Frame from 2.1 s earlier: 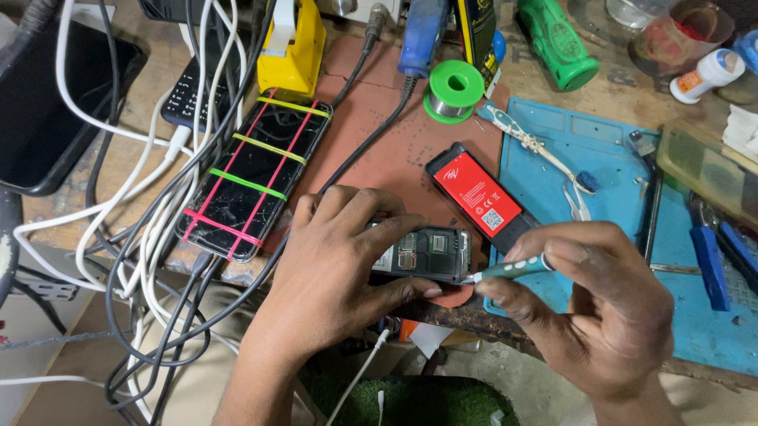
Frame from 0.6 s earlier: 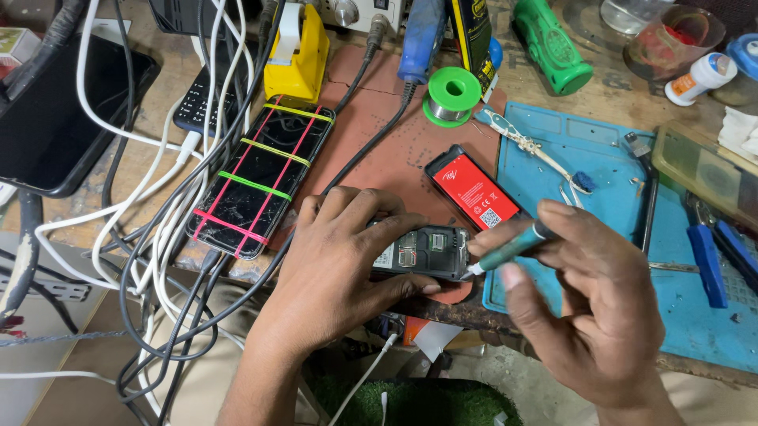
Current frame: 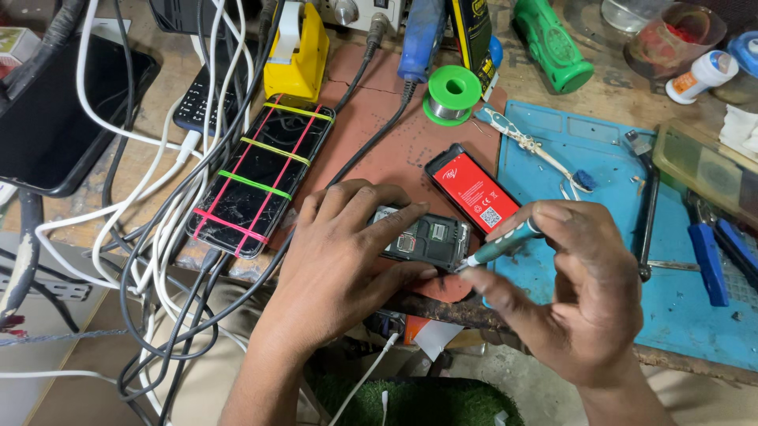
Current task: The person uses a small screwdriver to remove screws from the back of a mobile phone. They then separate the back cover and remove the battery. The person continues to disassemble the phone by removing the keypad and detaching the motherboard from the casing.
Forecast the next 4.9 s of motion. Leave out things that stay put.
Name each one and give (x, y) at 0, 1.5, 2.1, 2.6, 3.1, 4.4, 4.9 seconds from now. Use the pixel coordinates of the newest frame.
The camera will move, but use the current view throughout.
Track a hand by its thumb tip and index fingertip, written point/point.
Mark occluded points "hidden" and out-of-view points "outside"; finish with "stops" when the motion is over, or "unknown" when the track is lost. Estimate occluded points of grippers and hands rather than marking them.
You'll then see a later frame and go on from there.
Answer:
teal precision screwdriver: (500, 246) (565, 190) (620, 164) (577, 204) (515, 210) (505, 183) (506, 183)
left hand: (417, 277)/(419, 207) (418, 277)/(417, 208) (416, 278)/(418, 208) (413, 287)/(422, 202) (421, 292)/(419, 210) (423, 291)/(423, 225) (428, 280)/(418, 220)
right hand: (486, 275)/(549, 214) (541, 217)/(548, 177) (588, 182)/(597, 149) (537, 232)/(676, 169) (485, 243)/(570, 173) (499, 208)/(551, 136) (488, 210)/(554, 140)

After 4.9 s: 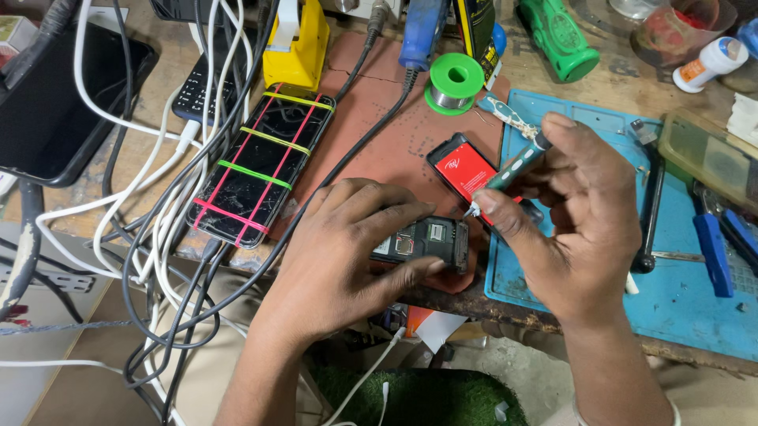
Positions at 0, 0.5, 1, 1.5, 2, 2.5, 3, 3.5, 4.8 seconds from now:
teal precision screwdriver: (509, 173) (507, 173) (509, 177) (509, 177) (509, 177) (558, 155) (603, 136) (602, 137) (507, 182)
small black phone with open back: (405, 241) (407, 246) (407, 242) (406, 243) (407, 243) (407, 242) (408, 242) (408, 243) (423, 248)
left hand: (429, 271)/(420, 210) (437, 279)/(427, 224) (432, 273)/(428, 228) (429, 273)/(429, 225) (431, 273)/(430, 225) (433, 271)/(429, 225) (432, 273)/(429, 225) (435, 274)/(430, 224) (428, 289)/(427, 197)
right hand: (490, 200)/(558, 128) (498, 201)/(551, 127) (508, 199)/(554, 130) (492, 206)/(558, 129) (495, 204)/(566, 127) (537, 189)/(635, 104) (579, 155)/(598, 119) (578, 157)/(596, 121) (484, 217)/(559, 137)

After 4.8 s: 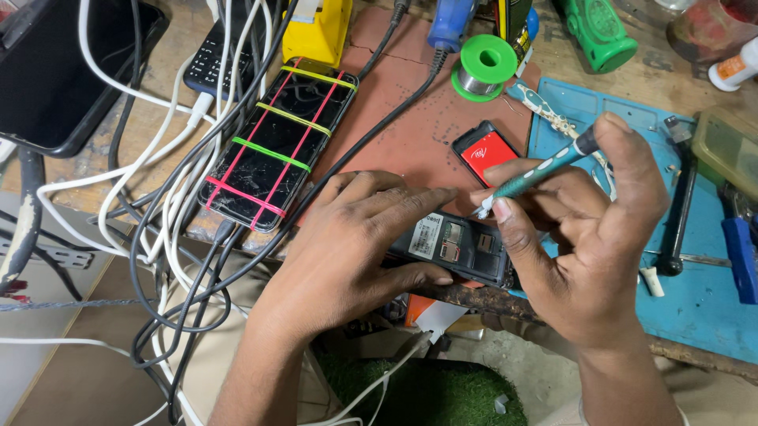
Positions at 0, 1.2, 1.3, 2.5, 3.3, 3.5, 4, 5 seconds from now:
teal precision screwdriver: (535, 176) (514, 176) (516, 175) (523, 179) (516, 176) (514, 176) (517, 175) (539, 166)
left hand: (443, 283)/(447, 187) (479, 267)/(465, 193) (481, 239)/(470, 187) (457, 297)/(450, 206) (459, 292)/(453, 209) (460, 291)/(454, 209) (458, 291)/(453, 206) (458, 291)/(449, 214)
right hand: (505, 211)/(600, 131) (501, 191)/(564, 137) (510, 192)/(573, 134) (509, 192)/(590, 133) (491, 204)/(567, 135) (486, 203)/(570, 137) (492, 196)/(572, 132) (506, 203)/(618, 120)

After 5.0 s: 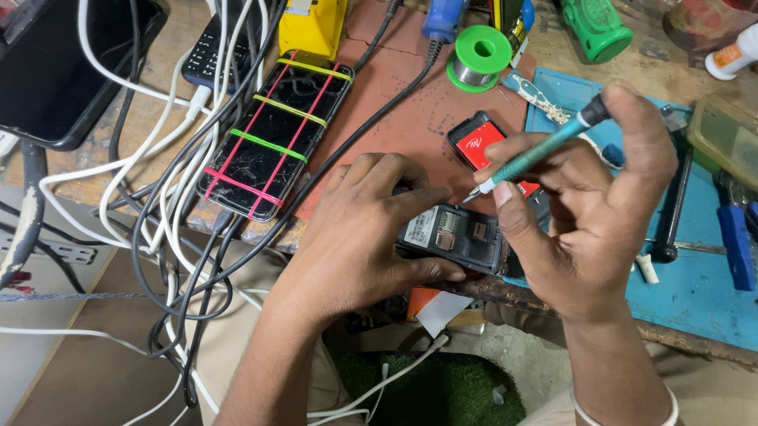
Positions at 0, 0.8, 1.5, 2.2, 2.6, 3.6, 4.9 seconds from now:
teal precision screwdriver: (533, 155) (716, 140) (510, 203) (503, 219) (491, 235) (489, 220) (491, 222)
small black phone with open back: (438, 231) (397, 217) (432, 230) stops
left hand: (455, 281)/(445, 206) (510, 219)/(531, 201) (398, 272)/(412, 185) (398, 266)/(415, 169) (394, 264)/(416, 186) stops
right hand: (502, 193)/(611, 107) (713, 150)/(717, 143) (482, 235)/(588, 150) (483, 245)/(568, 166) (488, 268)/(526, 212) (478, 246)/(532, 169) (489, 243)/(533, 167)

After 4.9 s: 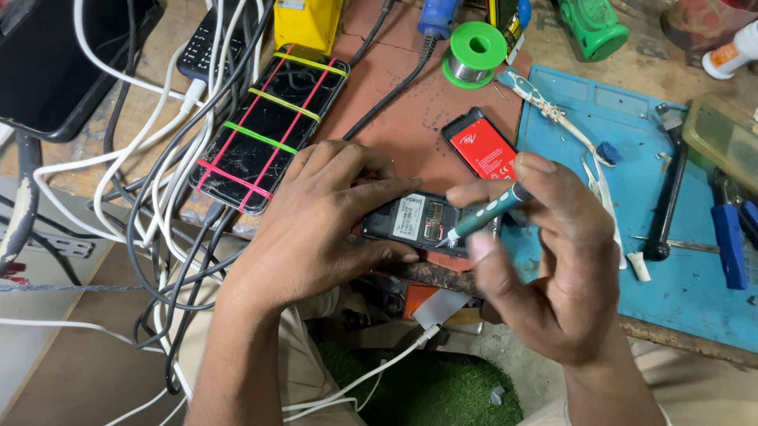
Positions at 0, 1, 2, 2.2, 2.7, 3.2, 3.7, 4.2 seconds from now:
teal precision screwdriver: (483, 218) (483, 219) (524, 196) (504, 203) (541, 195) (724, 164) (735, 186) (709, 190)
small black phone with open back: (426, 221) (428, 224) (426, 226) (427, 225) (426, 225) (389, 212) (394, 226) (366, 182)
left hand: (393, 260)/(409, 186) (419, 274)/(426, 195) (432, 278)/(443, 211) (422, 279)/(435, 214) (440, 259)/(453, 232) (511, 211)/(542, 176) (397, 268)/(406, 176) (405, 173)/(336, 106)
right hand: (481, 239)/(525, 163) (471, 247)/(534, 173) (492, 231)/(589, 139) (481, 239)/(563, 155) (510, 227)/(626, 151) (717, 207)/(740, 169) (728, 216)/(742, 186) (690, 201)/(710, 184)

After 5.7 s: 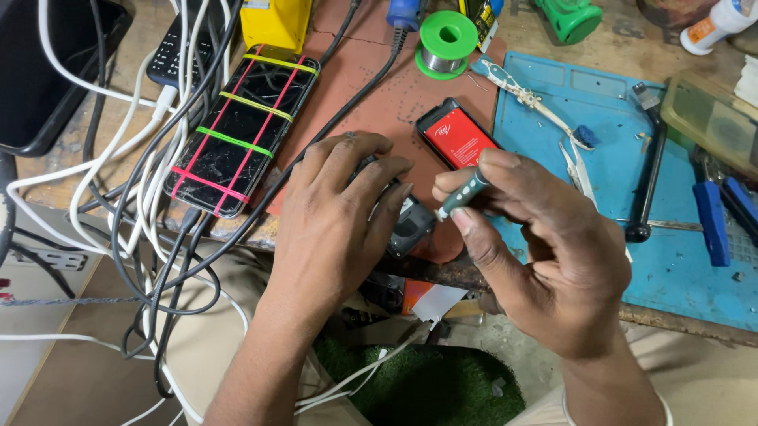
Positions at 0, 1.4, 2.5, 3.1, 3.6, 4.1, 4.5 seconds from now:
teal precision screwdriver: (462, 195) (479, 187) (488, 187) (530, 168) (683, 139) (501, 196) (502, 182)
small black phone with open back: (385, 204) (379, 192) (379, 194) (379, 191) (354, 178) (384, 197) (391, 191)
left hand: (401, 193)/(403, 166) (441, 249)/(434, 185) (432, 259)/(442, 192) (445, 235)/(441, 201) (499, 201)/(497, 154) (399, 253)/(397, 178) (410, 244)/(402, 169)
right hand: (458, 219)/(500, 158) (463, 214)/(524, 147) (470, 213)/(556, 148) (505, 198)/(623, 128) (702, 153)/(715, 132) (482, 230)/(597, 159) (481, 212)/(575, 149)

